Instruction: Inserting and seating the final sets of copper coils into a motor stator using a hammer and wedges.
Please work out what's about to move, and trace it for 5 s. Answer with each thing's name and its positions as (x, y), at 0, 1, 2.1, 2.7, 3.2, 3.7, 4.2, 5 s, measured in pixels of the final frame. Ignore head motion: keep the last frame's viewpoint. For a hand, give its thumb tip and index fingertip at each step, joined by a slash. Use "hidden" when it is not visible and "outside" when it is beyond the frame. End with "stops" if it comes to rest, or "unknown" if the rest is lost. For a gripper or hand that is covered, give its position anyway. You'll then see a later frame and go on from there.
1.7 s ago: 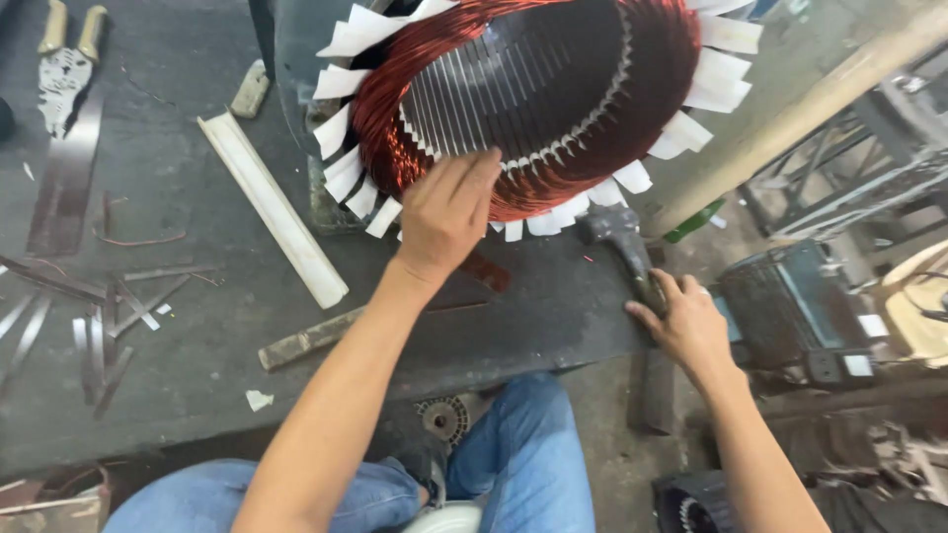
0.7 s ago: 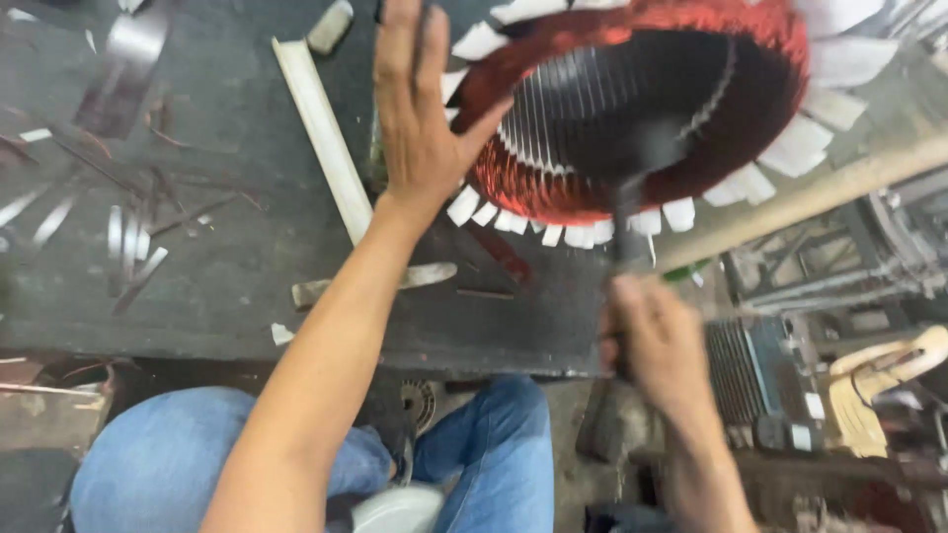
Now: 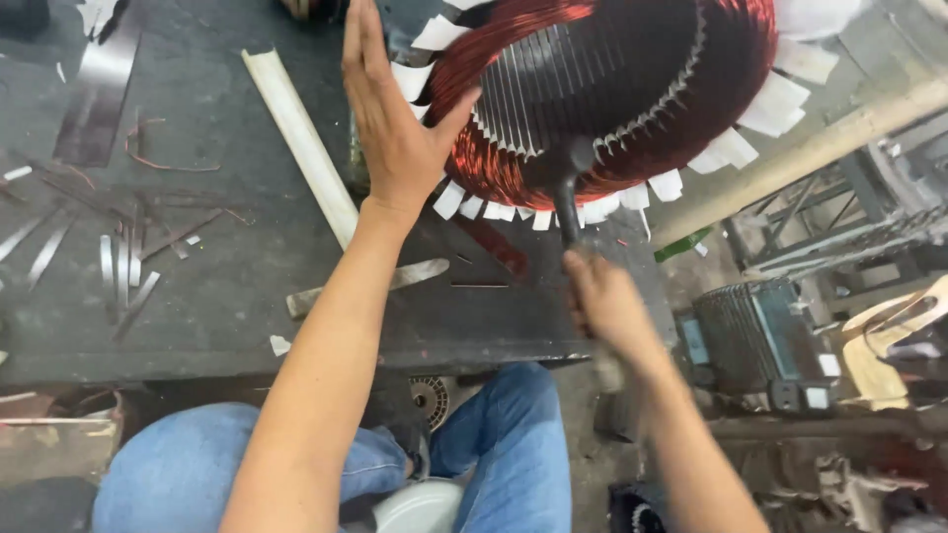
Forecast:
black rubber mallet with taped handle: (573, 244) (684, 236) (518, 268) (685, 266) (477, 259) (511, 252) (507, 256) (696, 261)
left hand: (475, 78)/(363, 16) (471, 93)/(366, 27) (465, 94)/(369, 31) (433, 98)/(362, 28) (475, 123)/(367, 25) (473, 123)/(374, 56) (474, 113)/(378, 58) (474, 110)/(376, 57)
right hand: (574, 253)/(571, 276) (676, 286)/(641, 294) (536, 277)/(501, 288) (644, 270)/(590, 262) (497, 266)/(472, 289) (525, 253)/(502, 280) (539, 255)/(494, 277) (661, 292)/(654, 314)

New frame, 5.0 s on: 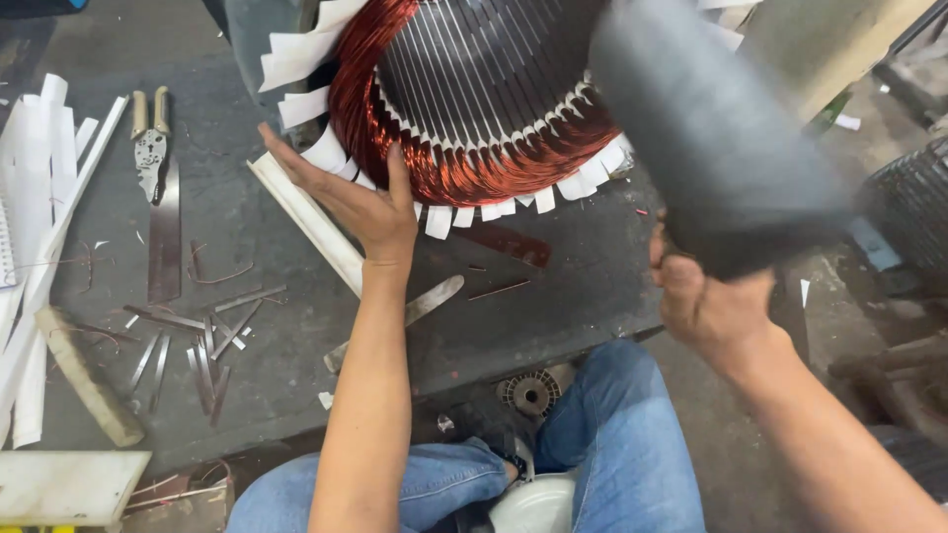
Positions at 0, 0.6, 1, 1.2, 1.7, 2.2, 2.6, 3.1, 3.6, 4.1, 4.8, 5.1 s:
black rubber mallet with taped handle: (718, 185) (656, 254) (656, 254) (656, 254) (656, 254) (644, 258) (673, 302) (645, 367) (665, 358) (646, 364) (561, 181) (525, 152)
flat reddish-brown fibre strip: (507, 243) (507, 243) (507, 243) (507, 243) (507, 243) (507, 243) (507, 243) (442, 289) (429, 259) (384, 256) (427, 124) (422, 116)
dirty flat stick with pointed tip: (403, 317) (403, 317) (403, 317) (403, 317) (403, 317) (403, 317) (403, 317) (386, 326) (365, 306) (373, 302) stops
left hand: (396, 136)/(273, 140) (390, 142)/(280, 151) (386, 147)/(276, 152) (381, 162)/(274, 146) (442, 287)/(450, 270) (540, 325)/(508, 316) (483, 331)/(497, 325) (495, 343)/(486, 304) (444, 286)/(449, 251) (363, 285)/(355, 285) (423, 167)/(435, 193) (428, 159)/(435, 183)
right hand: (658, 245)/(678, 266) (669, 195)/(674, 192) (637, 180)/(649, 187) (633, 186)/(639, 187) (646, 180)/(649, 191) (678, 235)/(684, 239) (718, 358)/(725, 319) (630, 451)/(641, 413) (656, 439)/(638, 417) (643, 450)/(638, 414) (559, 270)/(597, 175) (512, 232)/(553, 142)

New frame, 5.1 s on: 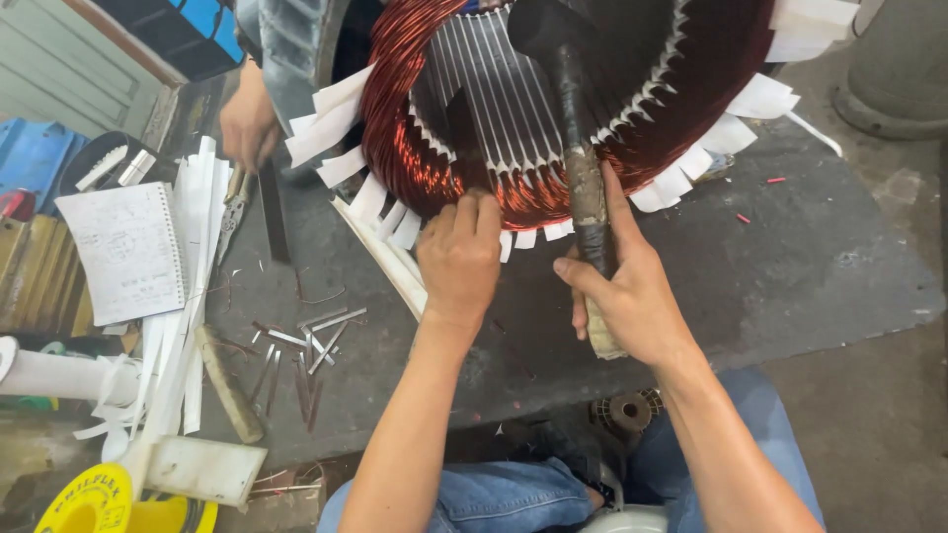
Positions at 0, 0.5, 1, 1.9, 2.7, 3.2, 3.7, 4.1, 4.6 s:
black rubber mallet with taped handle: (581, 170) (576, 170) (540, 195) (618, 184) (564, 203) (599, 191) (565, 206) (581, 201) (619, 177)
flat reddish-brown fibre strip: (467, 145) (466, 145) (467, 143) (475, 153) (491, 153) (486, 145) (489, 154) (517, 160) (493, 145)
left hand: (473, 189)/(482, 213) (471, 185)/(480, 205) (476, 187)/(478, 190) (488, 200)/(491, 204) (506, 204)/(510, 207) (491, 194)/(494, 198) (493, 194)/(496, 192) (529, 208)/(530, 208) (502, 194)/(506, 195)
right hand: (561, 265)/(611, 158) (560, 265)/(604, 157) (542, 291)/(562, 191) (607, 292)/(639, 184) (560, 304)/(586, 206) (594, 292)/(623, 183) (569, 301)/(581, 200) (585, 301)/(599, 195) (619, 288)/(644, 176)

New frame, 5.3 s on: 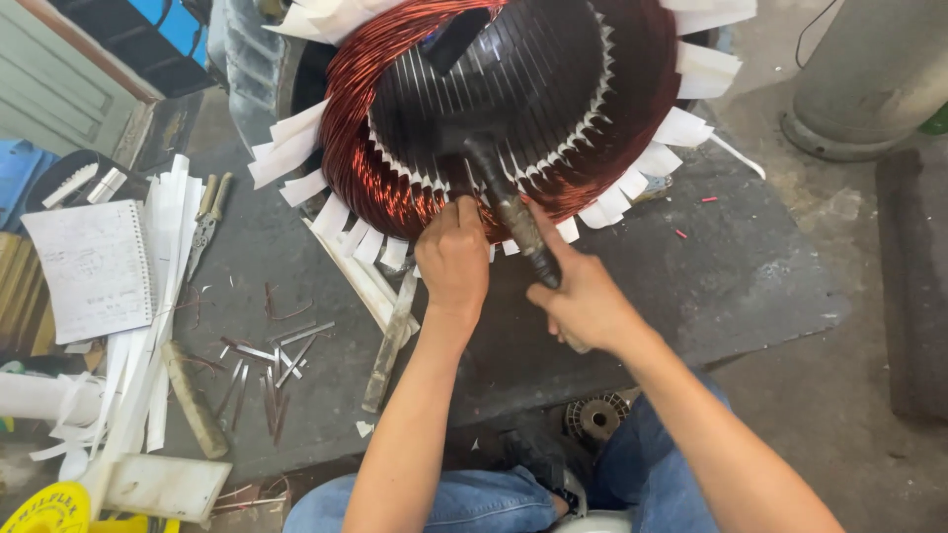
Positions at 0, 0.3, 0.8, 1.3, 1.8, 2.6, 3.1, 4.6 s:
black rubber mallet with taped handle: (512, 215) (582, 200) (566, 179) (522, 197) (536, 211) (516, 206) (514, 197) (526, 202)
flat reddish-brown fibre strip: (456, 172) (484, 183) (460, 165) (460, 170) (463, 178) (474, 171) (471, 163) (472, 175)
left hand: (462, 208)/(467, 210) (488, 228)/(494, 232) (468, 202)/(481, 220) (473, 209)/(478, 208) (478, 214)/(485, 216) (493, 214)/(490, 205) stops
right hand: (531, 303)/(529, 215) (580, 295)/(594, 197) (570, 277)/(585, 168) (542, 289)/(537, 197) (544, 295)/(551, 210) (548, 292)/(538, 205) (544, 293)/(536, 200) (552, 291)/(546, 199)

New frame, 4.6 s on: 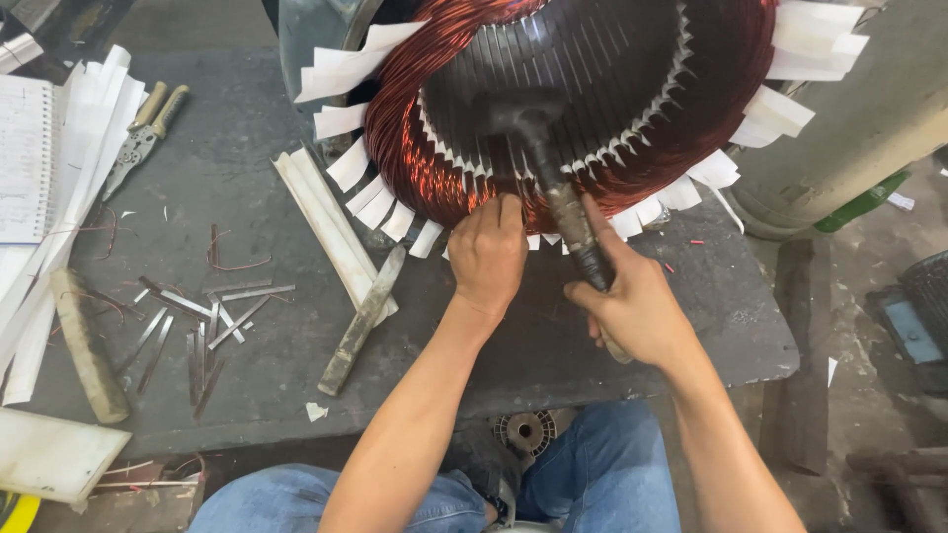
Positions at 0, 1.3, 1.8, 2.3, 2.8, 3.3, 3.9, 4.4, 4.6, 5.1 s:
black rubber mallet with taped handle: (563, 204) (620, 274) (524, 214) (709, 333) (704, 311) stops
flat reddish-brown fibre strip: (501, 163) (460, 146) (461, 148) (553, 326) (524, 347) stops
thin brown slot wedge: hidden hidden hidden (446, 361) (446, 361) (424, 362) (482, 176) (451, 164) stops
left hand: (503, 204)/(509, 202) (447, 191)/(457, 182) (462, 189)/(460, 181) (557, 342)/(557, 354) (357, 332)/(384, 289) (261, 316)/(271, 308) (315, 329)/(319, 319) (331, 342)/(333, 328) (342, 350)/(342, 333) (341, 357)/(340, 339)
right hand: (571, 301)/(581, 206) (612, 366)/(645, 267) (525, 310)/(539, 217) (762, 402)/(723, 319) (551, 369)/(543, 355) (442, 374)/(447, 369) (479, 178)/(476, 158) (448, 179)/(447, 160) (451, 179)/(446, 151) (455, 184)/(456, 152)

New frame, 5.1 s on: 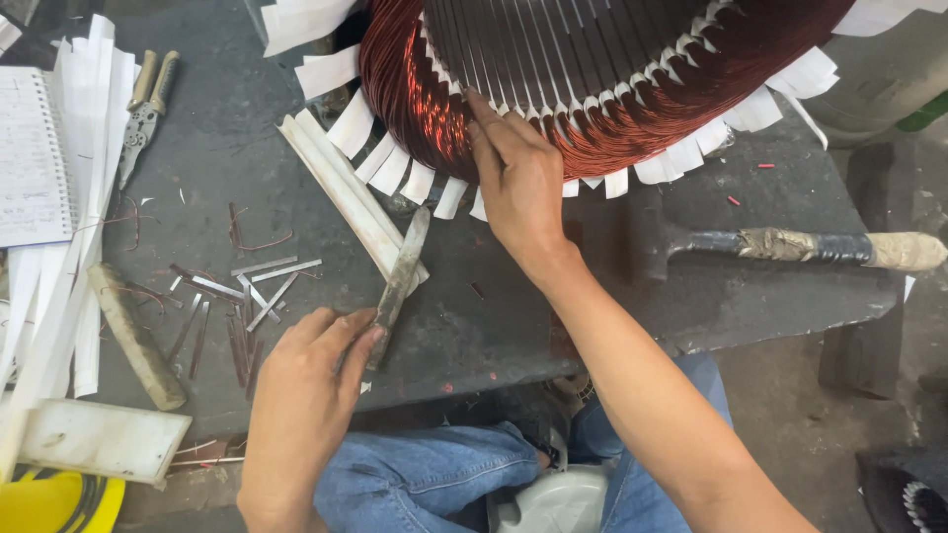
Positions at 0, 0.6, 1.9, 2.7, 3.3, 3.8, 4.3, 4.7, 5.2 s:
thin brown slot wedge: (468, 98) (466, 92) (502, 122) (566, 136) (577, 142) (511, 124) (476, 114) (459, 90) (477, 114)
left hand: (375, 335)/(372, 315) (381, 336)/(376, 317) (368, 334)/(370, 321) (474, 129)/(340, 162) (452, 119)/(339, 162) (459, 126)/(350, 167) (463, 126)/(351, 161) (395, 189)/(341, 151) (385, 229)/(357, 203)
right hand: (477, 130)/(474, 91) (483, 125)/(464, 100) (489, 120)/(482, 83) (550, 133)/(563, 131) (553, 131)/(559, 132) (491, 115)/(504, 124) (476, 121)/(480, 128) (489, 122)/(474, 120) (459, 127)/(465, 103)

